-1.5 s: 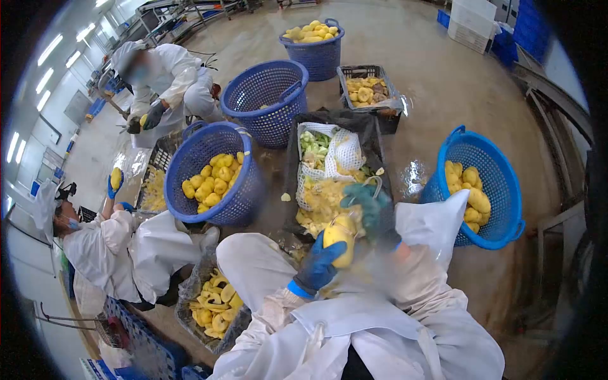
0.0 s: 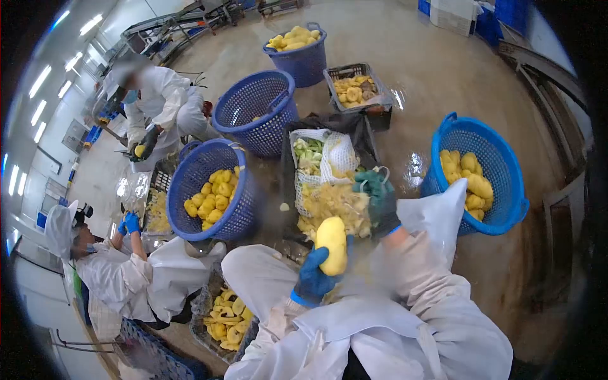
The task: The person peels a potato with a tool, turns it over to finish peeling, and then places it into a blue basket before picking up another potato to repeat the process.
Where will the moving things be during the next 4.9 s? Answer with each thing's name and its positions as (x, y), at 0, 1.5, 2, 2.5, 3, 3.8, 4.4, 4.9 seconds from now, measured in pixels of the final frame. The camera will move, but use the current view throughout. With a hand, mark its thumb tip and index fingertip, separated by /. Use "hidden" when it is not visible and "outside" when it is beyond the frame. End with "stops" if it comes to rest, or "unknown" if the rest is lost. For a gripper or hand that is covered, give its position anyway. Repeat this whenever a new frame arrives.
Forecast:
long peeled yellow potato: (331, 245) (319, 235) (331, 245) (334, 242) (335, 245) (334, 250) (340, 251) (344, 254)
metal hand peeler: (373, 185) (364, 195) (340, 226) (374, 185) (375, 184) (341, 240) (352, 216) (357, 213)
left hand: (322, 249)/(338, 234) (307, 231)/(318, 224) (317, 233)/(329, 224) (321, 233)/(335, 225) (318, 235)/(339, 224) (326, 244)/(337, 227) (352, 264)/(341, 234) (337, 257)/(349, 241)
right hand: (362, 184)/(353, 183) (364, 188)/(352, 189) (344, 210)/(335, 207) (366, 185)/(359, 178) (376, 175)/(365, 173) (334, 228)/(330, 220) (346, 204)/(340, 206) (361, 193)/(353, 195)

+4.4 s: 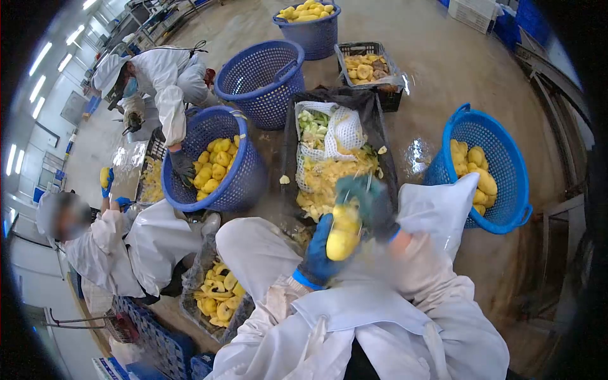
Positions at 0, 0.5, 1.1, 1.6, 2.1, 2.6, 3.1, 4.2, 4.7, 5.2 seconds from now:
long peeled yellow potato: (343, 234) (348, 237) (349, 234) (344, 229) (335, 225) (342, 236) (330, 221) (339, 229) stops
metal hand peeler: (359, 197) (365, 194) (377, 179) (363, 199) (367, 198) (387, 173) (366, 196) (366, 181) (363, 185) (349, 205)
left hand: (355, 249)/(345, 214) (341, 240)/(353, 223) (352, 247)/(351, 221) (355, 243)/(338, 207) (346, 238)/(329, 203) (337, 237)/(344, 214) (347, 234)/(324, 209) (344, 236)/(341, 209) (321, 222)/(339, 212) (344, 241)/(339, 213)
right hand: (354, 184)/(347, 185) (371, 173)/(362, 175) (373, 171)/(360, 173) (371, 174)/(361, 176) (372, 178)/(359, 172) (391, 156)/(381, 159) (363, 187)/(354, 186) (358, 176)/(356, 168) (368, 175)/(354, 172) (359, 183)/(346, 181)

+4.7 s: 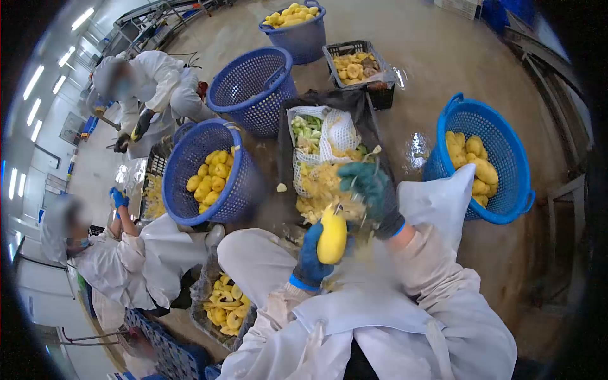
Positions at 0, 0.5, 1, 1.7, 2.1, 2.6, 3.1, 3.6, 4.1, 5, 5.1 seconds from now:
long peeled yellow potato: (333, 235) (333, 235) (330, 236) (330, 229) (333, 217) (345, 237) (344, 234) (348, 237) (347, 236) stops
metal hand peeler: (353, 188) (343, 209) (369, 181) (347, 205) (364, 213) (372, 181) (351, 197) (356, 199) (368, 190) (355, 205) (373, 188)
left hand: (316, 227)/(334, 216) (340, 245)/(333, 217) (312, 223)/(336, 216) (318, 220)/(332, 210) (321, 221)/(316, 205) (355, 257)/(354, 235) (355, 254)/(347, 228) (357, 254)/(342, 221) (354, 250)/(340, 217) stops
right hand: (357, 178)/(344, 176) (350, 186)/(338, 185) (366, 172)/(352, 171) (356, 186)/(346, 185) (373, 188)/(348, 192) (374, 172)/(362, 173) (364, 178)/(349, 178) (364, 183)/(356, 181) (365, 185)/(359, 180) (363, 188)/(358, 180) (367, 183)/(360, 177)

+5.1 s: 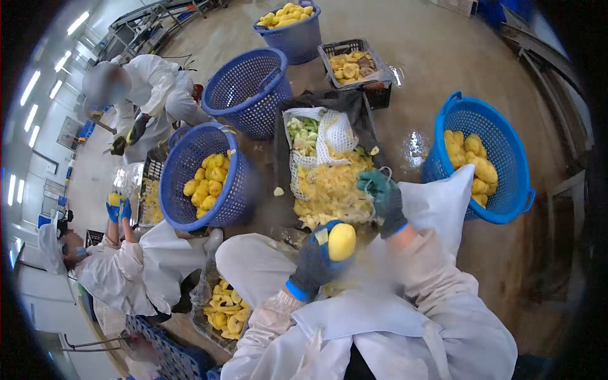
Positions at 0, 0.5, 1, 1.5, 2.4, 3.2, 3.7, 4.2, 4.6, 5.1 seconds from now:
long peeled yellow potato: (341, 241) (340, 232) (337, 227) (336, 228) (224, 78) hidden hidden hidden hidden hidden
oval peeled yellow potato: hidden hidden hidden hidden hidden hidden (199, 157) (326, 225) (334, 239) (330, 239)
metal hand peeler: (371, 192) (365, 181) (363, 180) (363, 173) (360, 186) (356, 187) (348, 182) (327, 196) (336, 219) (372, 183)
left hand: (354, 255)/(340, 224) (342, 244)/(333, 210) (342, 237)/(327, 206) (344, 237)/(339, 218) (245, 162)/(250, 157) (213, 194)/(208, 190) (185, 153)/(204, 142) (312, 213)/(327, 201) (318, 225)/(336, 214) (323, 232)/(329, 220)
right hand: (366, 187)/(358, 180) (356, 171)/(350, 172) (354, 176)/(349, 171) (363, 165)/(354, 166) (364, 158)/(358, 162) (357, 165)/(354, 170) (345, 158)/(339, 162) (327, 185)/(319, 178) (341, 200)/(336, 196) (364, 173)/(354, 175)

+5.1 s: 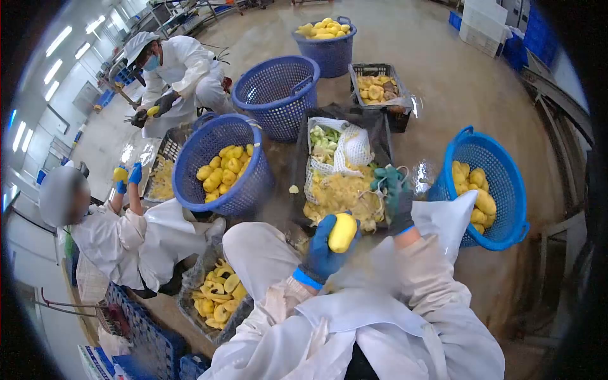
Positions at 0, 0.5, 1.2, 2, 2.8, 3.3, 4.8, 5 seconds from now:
metal hand peeler: (386, 190) (367, 211) (389, 190) (365, 207) (361, 213) (374, 196) (357, 219) (357, 219)
left hand: (337, 225)/(344, 216) (332, 215)/(340, 211) (354, 238)/(345, 216) (355, 238)/(344, 213) (347, 234)/(351, 217) (354, 238)/(350, 218) (325, 218)/(340, 214) (332, 219)/(343, 212)
right hand: (381, 179)/(371, 180) (378, 193)/(368, 193) (378, 184)/(373, 181) (375, 192)/(365, 195) (372, 193)/(358, 196) (381, 185)/(371, 186) (367, 196)/(357, 199) (367, 196)/(354, 202)

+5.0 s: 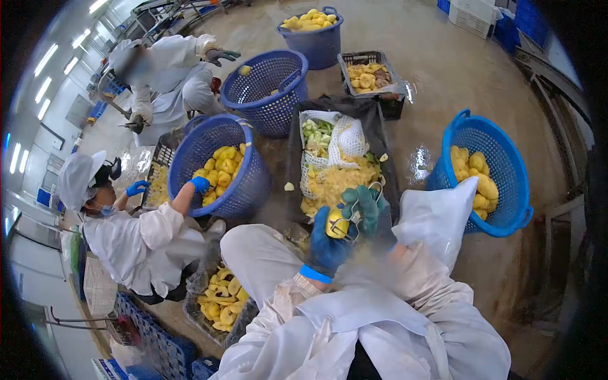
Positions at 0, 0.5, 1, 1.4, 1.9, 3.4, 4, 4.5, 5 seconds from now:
oval peeled yellow potato: (337, 224) (343, 232) (345, 231) (348, 231) (348, 229) (339, 230) stops
metal hand peeler: (353, 215) (379, 191) (362, 201) (365, 201) (357, 208) (371, 195) (351, 220) (377, 195) (384, 187)
left hand: (328, 216)/(339, 208) (354, 237)/(340, 212) (358, 237)/(339, 207) (358, 244)/(342, 210) (359, 239)/(335, 203) (330, 221)/(341, 207) (351, 230)/(344, 213) (352, 232)/(338, 208) (340, 229)/(346, 213)
right hand: (362, 190)/(349, 197) (376, 181)/(370, 182) (370, 180)/(362, 184) (365, 184)/(359, 187) (365, 185)/(359, 189) (376, 181)/(368, 180) (368, 189)/(358, 188) (379, 183)/(368, 182) (377, 181)/(371, 179)

